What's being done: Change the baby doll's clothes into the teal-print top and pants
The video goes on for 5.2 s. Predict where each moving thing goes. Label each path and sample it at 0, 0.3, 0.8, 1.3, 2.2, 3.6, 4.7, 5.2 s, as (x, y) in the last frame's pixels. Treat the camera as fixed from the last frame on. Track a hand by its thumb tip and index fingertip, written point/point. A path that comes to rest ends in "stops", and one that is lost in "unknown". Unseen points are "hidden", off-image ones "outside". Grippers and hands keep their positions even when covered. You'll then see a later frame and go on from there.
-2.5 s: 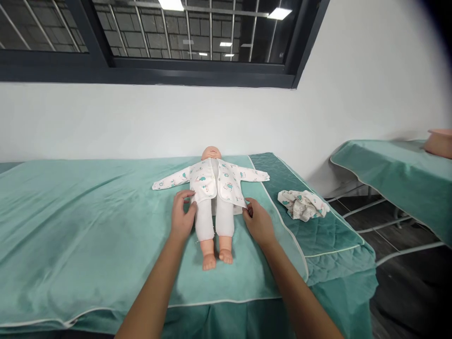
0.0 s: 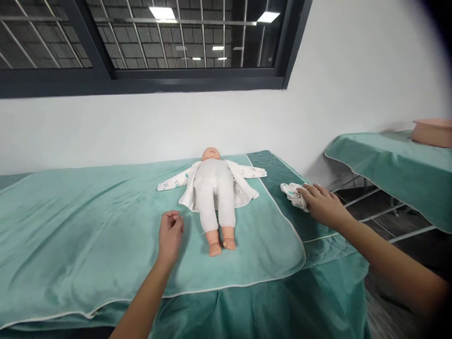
teal-print baby pants: (297, 196) (297, 197) hidden hidden hidden (181, 312) (226, 259) (226, 250)
left hand: (184, 216)/(179, 213) (207, 237)/(209, 232) (256, 249)/(253, 202) unknown
right hand: (309, 203)/(298, 190) (301, 197)/(299, 196) (234, 163)/(251, 183) unknown

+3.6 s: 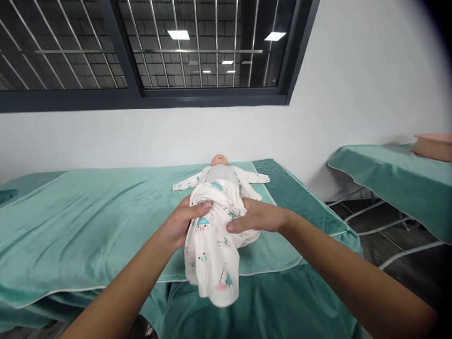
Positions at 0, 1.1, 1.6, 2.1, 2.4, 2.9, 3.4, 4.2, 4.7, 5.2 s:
teal-print baby pants: (216, 235) (233, 243) (233, 234) (229, 225) (230, 218) (226, 206) (217, 202) (220, 204) (224, 202) (225, 201)
left hand: (211, 205)/(222, 190) (237, 227)/(238, 228) (239, 225)/(241, 221) (237, 203)/(236, 201) (233, 199)/(232, 195) (225, 186)/(225, 182) (211, 189)/(213, 188) (211, 190)/(210, 195) (221, 200)/(218, 191) (212, 191)/(214, 189)
right hand: (230, 221)/(213, 212) (242, 228)/(239, 220) (248, 213)/(244, 207) (245, 203)/(240, 202) (245, 200)/(242, 197) (241, 190)/(242, 188) (214, 197)/(220, 195) (217, 196)/(215, 195) (219, 186)/(216, 186) (219, 195)/(215, 195)

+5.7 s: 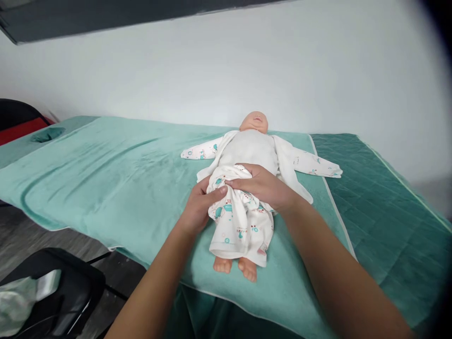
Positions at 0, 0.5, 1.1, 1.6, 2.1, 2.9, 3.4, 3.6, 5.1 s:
teal-print baby pants: (240, 215) (244, 243) (243, 249) (247, 243) (244, 244) (237, 216) (234, 209) (240, 206) (240, 207)
left hand: (228, 188)/(230, 179) (224, 241)/(229, 243) (214, 265)/(215, 264) (231, 284)/(225, 264) (211, 240)/(209, 232) (211, 184)/(211, 178) (211, 175)/(214, 168) (205, 176)/(212, 170) unknown
right hand: (227, 182)/(223, 180) (231, 216)/(234, 212) (235, 229)/(237, 224) (239, 226)/(248, 224) (238, 237)/(247, 224) (243, 197)/(247, 199) (242, 184)/(254, 188) (249, 181)/(252, 183) unknown

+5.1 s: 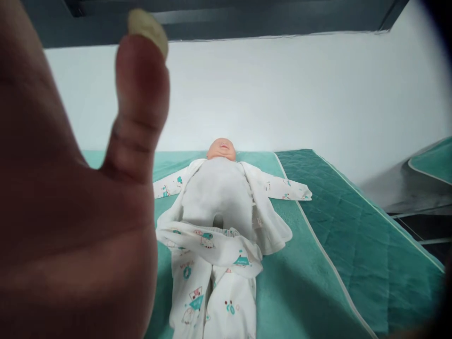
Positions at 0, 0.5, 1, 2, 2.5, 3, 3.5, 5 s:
teal-print baby top: (263, 205) (263, 205) (263, 205) (259, 201) (271, 207) (252, 185) stops
teal-print baby pants: (213, 276) (213, 276) (213, 276) (213, 276) (213, 276) (213, 276) (215, 291) (222, 260)

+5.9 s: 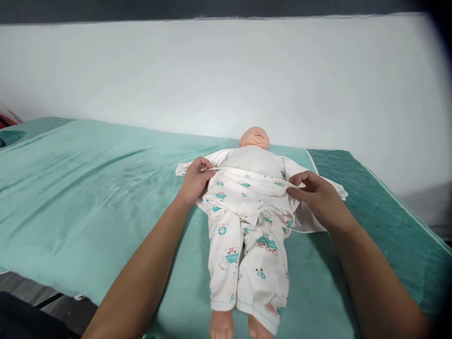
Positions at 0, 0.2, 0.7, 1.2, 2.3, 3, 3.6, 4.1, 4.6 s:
teal-print baby pants: (249, 231) (250, 232) (251, 235) (250, 235) (254, 236) (252, 233) (253, 234) (253, 234) (258, 233)
left hand: (219, 173)/(213, 170) (225, 176)/(221, 174) (229, 183)/(228, 183) (227, 184)/(230, 183) (228, 190)/(238, 180) (231, 186)/(238, 177) (231, 182)/(238, 173) (233, 191)/(239, 178) (235, 192)/(237, 181)
right hand: (287, 189)/(295, 187) (283, 188)/(288, 190) (281, 203)/(281, 196) (281, 201)/(277, 193) (280, 199)/(281, 189) (277, 202)/(279, 186) (282, 191)/(282, 185) (279, 194)/(274, 186) (281, 189)/(277, 180)

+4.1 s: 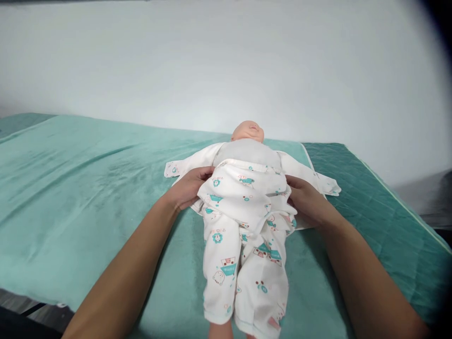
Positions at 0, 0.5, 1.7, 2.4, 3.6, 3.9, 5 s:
baby doll: (246, 189) (248, 189) (257, 189) (255, 189) stops
teal-print baby pants: (246, 233) (251, 232) (261, 232) (258, 231) (252, 231) stops
left hand: (222, 189)/(230, 175) (224, 190)/(228, 178) (236, 191)/(242, 177) (233, 189)/(238, 179) (233, 182)/(237, 173) (232, 180)/(235, 170) (232, 183)/(233, 162)
right hand: (271, 191)/(267, 182) (273, 186)/(269, 176) (286, 194)/(278, 179) (274, 189)/(269, 180) (269, 188)/(266, 175) (272, 181)/(271, 175) unknown

